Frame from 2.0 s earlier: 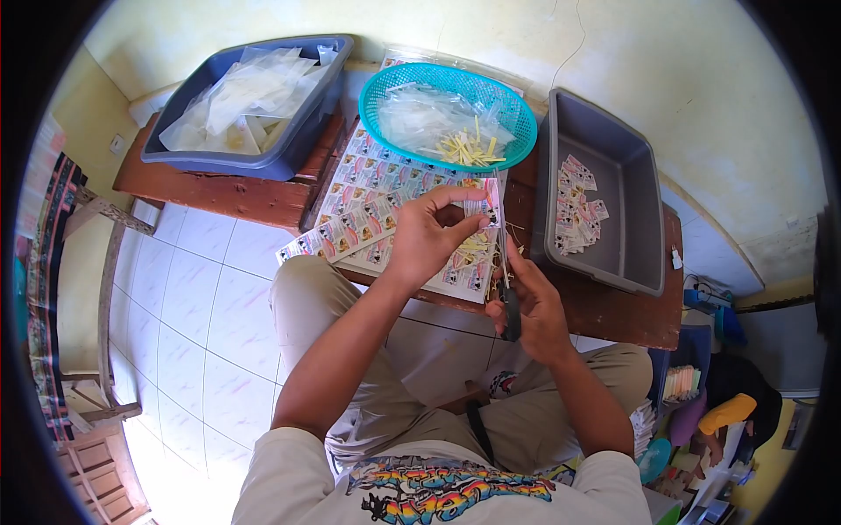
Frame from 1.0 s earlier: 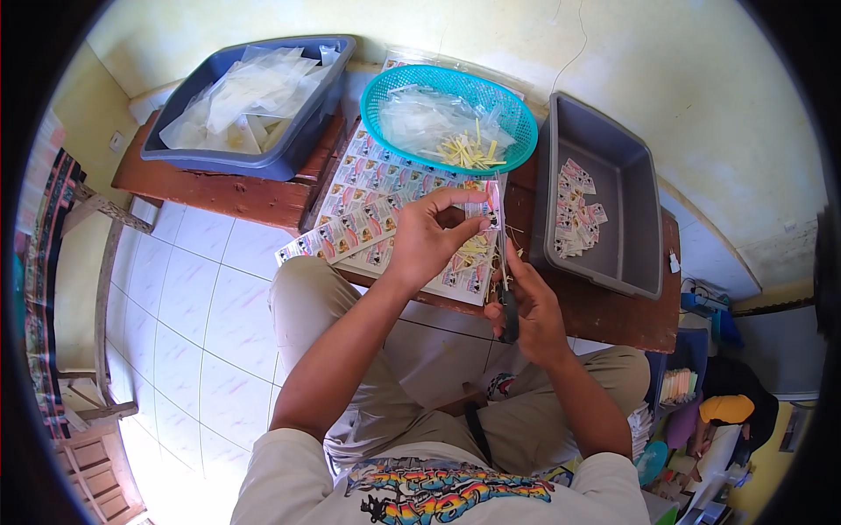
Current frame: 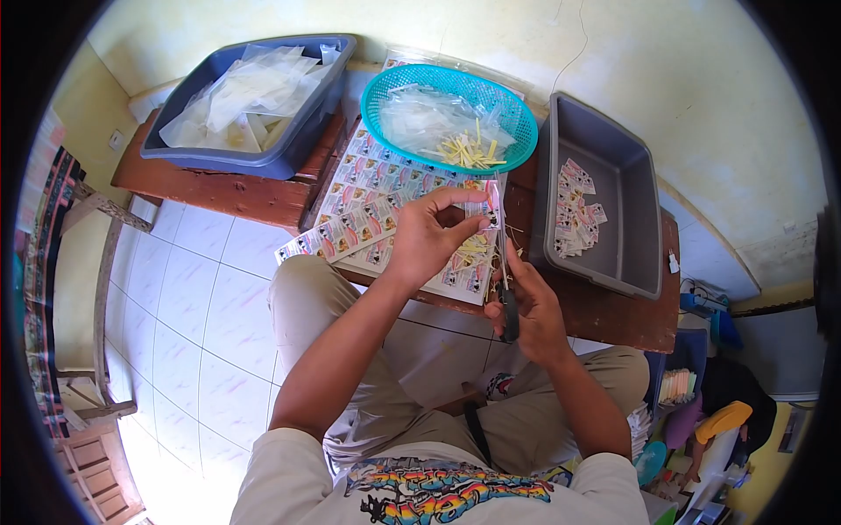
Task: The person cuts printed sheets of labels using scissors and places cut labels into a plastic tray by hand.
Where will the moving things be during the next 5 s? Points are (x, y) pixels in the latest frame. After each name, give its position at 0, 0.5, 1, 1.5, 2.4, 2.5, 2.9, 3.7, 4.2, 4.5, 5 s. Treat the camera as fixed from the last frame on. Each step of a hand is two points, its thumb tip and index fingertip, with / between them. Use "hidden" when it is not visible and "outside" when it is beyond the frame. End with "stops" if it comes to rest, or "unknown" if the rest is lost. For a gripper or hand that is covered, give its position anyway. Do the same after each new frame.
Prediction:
black-handled scissors: (505, 281) (506, 278) (507, 275) (494, 272) (483, 268) (489, 277) stops
small stack of cut labels: (484, 206) (483, 206) (483, 204) (480, 204) (487, 203) (491, 205) (523, 224) (537, 225) (575, 234) (599, 234) hidden
left hand: (485, 220)/(483, 195) (483, 222)/(481, 198) (482, 220)/(482, 196) (479, 220)/(479, 198) (484, 219)/(486, 199) (489, 220)/(491, 200) (516, 237)/(520, 216) (529, 234)/(535, 215) (556, 253)/(565, 201) (587, 249)/(618, 202) (597, 216)/(611, 185)

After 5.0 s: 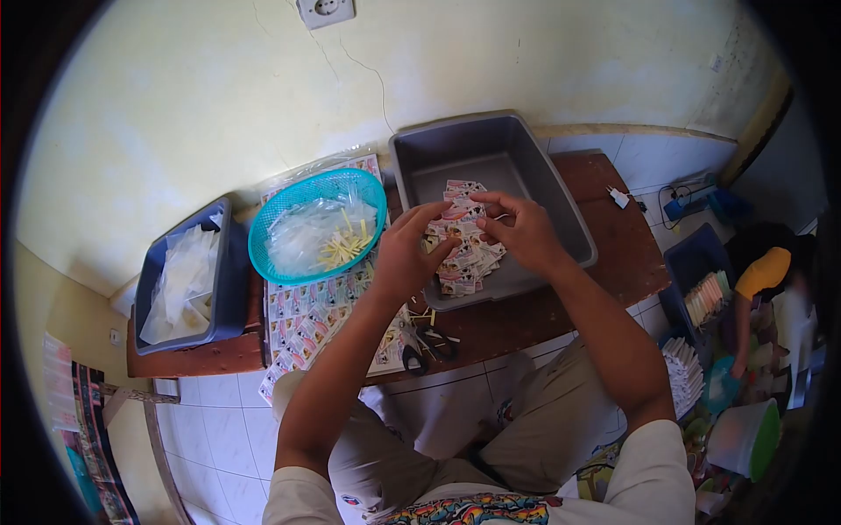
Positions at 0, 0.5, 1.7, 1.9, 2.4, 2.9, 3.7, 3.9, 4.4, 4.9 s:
long strip of printed labels: (302, 345) (302, 345) (302, 345) (302, 345) (302, 345) (302, 345) (305, 359) (305, 359) (318, 345) (325, 346)
left hand: (454, 241)/(447, 204) (457, 241)/(452, 206) (459, 246)/(454, 218) (455, 236)/(447, 213) (376, 270)/(368, 253) (313, 309)/(300, 291) (322, 348)/(294, 319) (321, 347)/(295, 320) (332, 352)/(310, 324) (335, 368)/(310, 333)
right hand: (477, 222)/(472, 197) (481, 224)/(473, 204) (483, 222)/(483, 205) (483, 198)/(482, 182) (406, 240)/(402, 222) (322, 314)/(312, 289) (339, 345)/(326, 322) (340, 347)/(328, 324) (341, 337)/(333, 312) (355, 336)/(341, 313)

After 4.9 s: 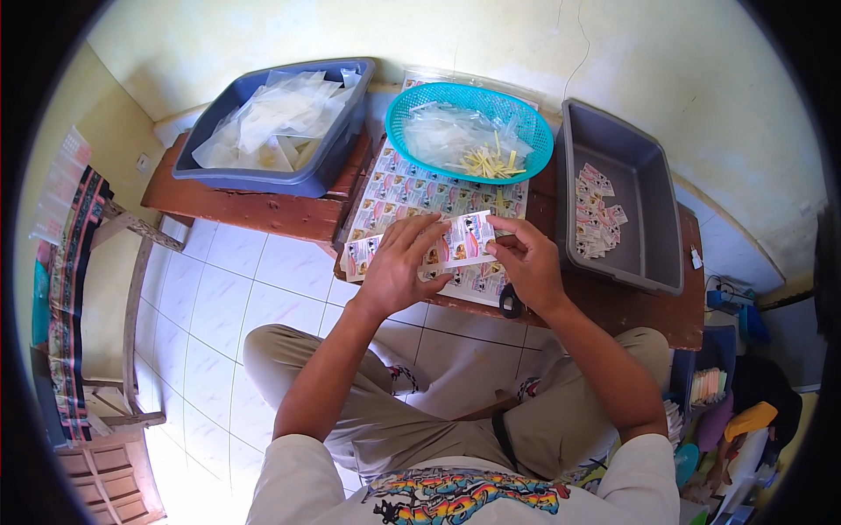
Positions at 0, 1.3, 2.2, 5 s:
black-handled scissors: (509, 294) (513, 268) (521, 273) (507, 278)
long strip of printed labels: (419, 248) (421, 253) (431, 237) (444, 240)
left hand: (444, 273)/(447, 224) (451, 271)/(448, 227) (459, 258)/(452, 215) (470, 258)/(464, 215)
right hand: (490, 249)/(488, 220) (517, 296)/(524, 258) (519, 302)/(520, 255) (496, 315)/(500, 255)

